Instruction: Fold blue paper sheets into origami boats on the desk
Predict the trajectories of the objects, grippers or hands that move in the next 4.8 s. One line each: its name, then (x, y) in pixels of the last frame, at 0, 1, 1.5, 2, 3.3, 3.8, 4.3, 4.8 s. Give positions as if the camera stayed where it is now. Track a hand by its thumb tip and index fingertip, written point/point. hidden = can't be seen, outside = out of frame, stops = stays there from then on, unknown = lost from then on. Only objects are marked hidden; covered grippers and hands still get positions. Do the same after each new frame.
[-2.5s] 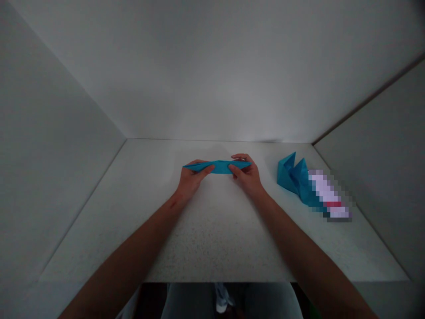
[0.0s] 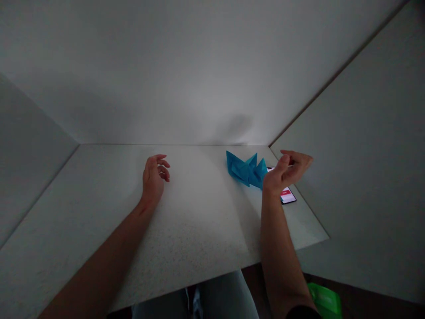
blue origami paper sheet: (261, 174) (266, 174) (172, 166) (183, 180) (191, 172) (189, 167) (180, 164) (182, 166)
left hand: (155, 155)/(164, 158) (161, 155)/(167, 159) (170, 160)/(161, 152) (182, 167)/(183, 159) (191, 183)/(183, 156) (181, 169)/(181, 161) (167, 161)/(163, 164) (167, 159)/(171, 159)
right hand: (288, 158)/(281, 154) (269, 189)/(268, 186) (178, 188)/(179, 186) (188, 168)/(190, 171) (205, 161)/(203, 162) (202, 157)/(199, 162) (193, 164)/(197, 158) (193, 167)/(195, 156)

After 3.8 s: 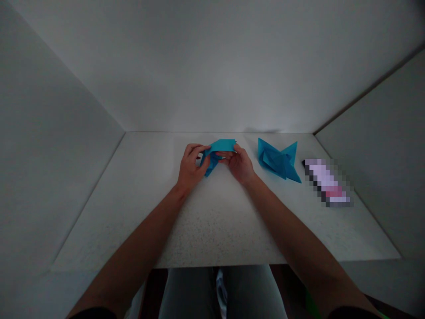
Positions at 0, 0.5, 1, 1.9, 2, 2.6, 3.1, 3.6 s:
blue origami paper sheet: (218, 153) (209, 151) (210, 152) (213, 144) (211, 147) (207, 153) (201, 150) (176, 177)
left hand: (209, 155)/(210, 148) (195, 148)/(192, 151) (196, 146)/(199, 146) (185, 142)/(191, 143) (181, 141)/(186, 144) (171, 136)/(172, 148) (168, 135)/(168, 144) (134, 180)/(118, 179)
right hand: (232, 143)/(227, 149) (221, 151)/(225, 146) (222, 154)/(223, 143) (233, 144)/(232, 140) (233, 145)/(234, 139) (229, 148)/(240, 136) (231, 151)/(232, 151) (235, 148)/(235, 147)

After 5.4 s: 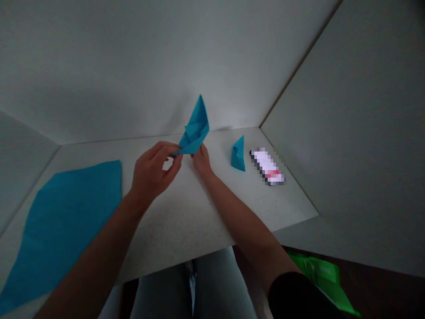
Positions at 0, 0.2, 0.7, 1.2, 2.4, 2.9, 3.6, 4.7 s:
blue origami paper sheet: (195, 130) (165, 150) (180, 147) (171, 165) (172, 162) (163, 164) (163, 166) (168, 163)
left hand: (179, 156)/(181, 154) (169, 166)/(170, 163) (173, 172)/(174, 173) (166, 164)/(158, 156) (153, 162)/(149, 167) (132, 149)/(136, 160) (129, 147)/(137, 157) (153, 155)/(151, 157)
right hand: (194, 136)/(188, 148) (192, 139)/(185, 145) (179, 147)/(186, 142) (169, 154)/(173, 152) (176, 152)/(177, 153) (168, 159)/(173, 150) (167, 165)/(167, 156) (174, 157)/(172, 156)

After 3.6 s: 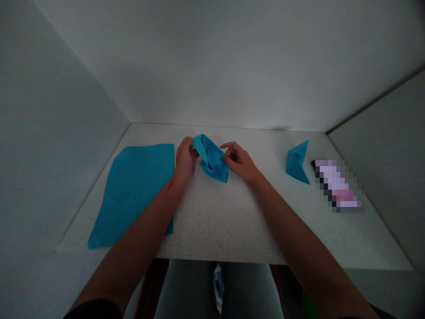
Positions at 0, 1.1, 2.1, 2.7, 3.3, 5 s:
blue origami paper sheet: (212, 158) (217, 156) (225, 150) (224, 157) (221, 155) hidden
left hand: (191, 133)/(193, 145) (209, 145)/(206, 147) (218, 153)/(216, 149) (217, 154)/(215, 149) (214, 149)/(211, 137) unknown
right hand: (220, 158)/(220, 148) (227, 152)/(224, 149) (226, 149)/(232, 148) (225, 149)/(231, 148) (229, 152)/(230, 151) (253, 132)/(254, 140)

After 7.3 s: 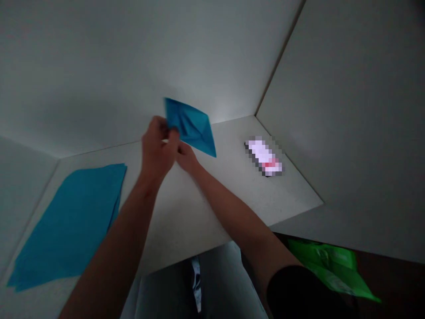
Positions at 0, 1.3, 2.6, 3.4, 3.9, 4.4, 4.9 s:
blue origami paper sheet: (191, 126) (152, 166) (149, 166) (151, 159) (148, 164) (149, 162) (157, 164)
left hand: (162, 129)/(156, 136) (144, 159)/(145, 156) (124, 151)/(132, 160) (143, 156)/(144, 159) (126, 152)/(130, 158) (138, 160)/(138, 163) (154, 168)/(149, 172)
right hand: (161, 145)/(169, 152) (162, 159)/(160, 151) (161, 156)/(163, 155) (164, 151)/(165, 142) (163, 155)/(162, 145) (159, 155)/(158, 148) (159, 153)/(162, 154)

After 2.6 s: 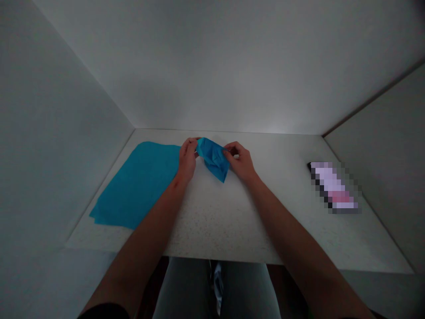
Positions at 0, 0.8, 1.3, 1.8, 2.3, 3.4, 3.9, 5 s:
blue origami paper sheet: (214, 158) (217, 152) (211, 155) (218, 154) (228, 159) (220, 158) (217, 155) (177, 134)
left hand: (196, 138)/(196, 147) (206, 146)/(205, 149) (194, 138)/(193, 145) (209, 149)/(205, 152) (220, 162)/(216, 164) (204, 139)/(202, 146) (199, 137)/(198, 145) (153, 133)/(153, 138)
right hand: (223, 151)/(224, 150) (229, 148)/(232, 140) (224, 151)/(225, 141) (223, 150)/(222, 143) (228, 149)/(229, 150) (251, 138)/(249, 145) (226, 151)/(233, 142) (273, 134)/(265, 140)

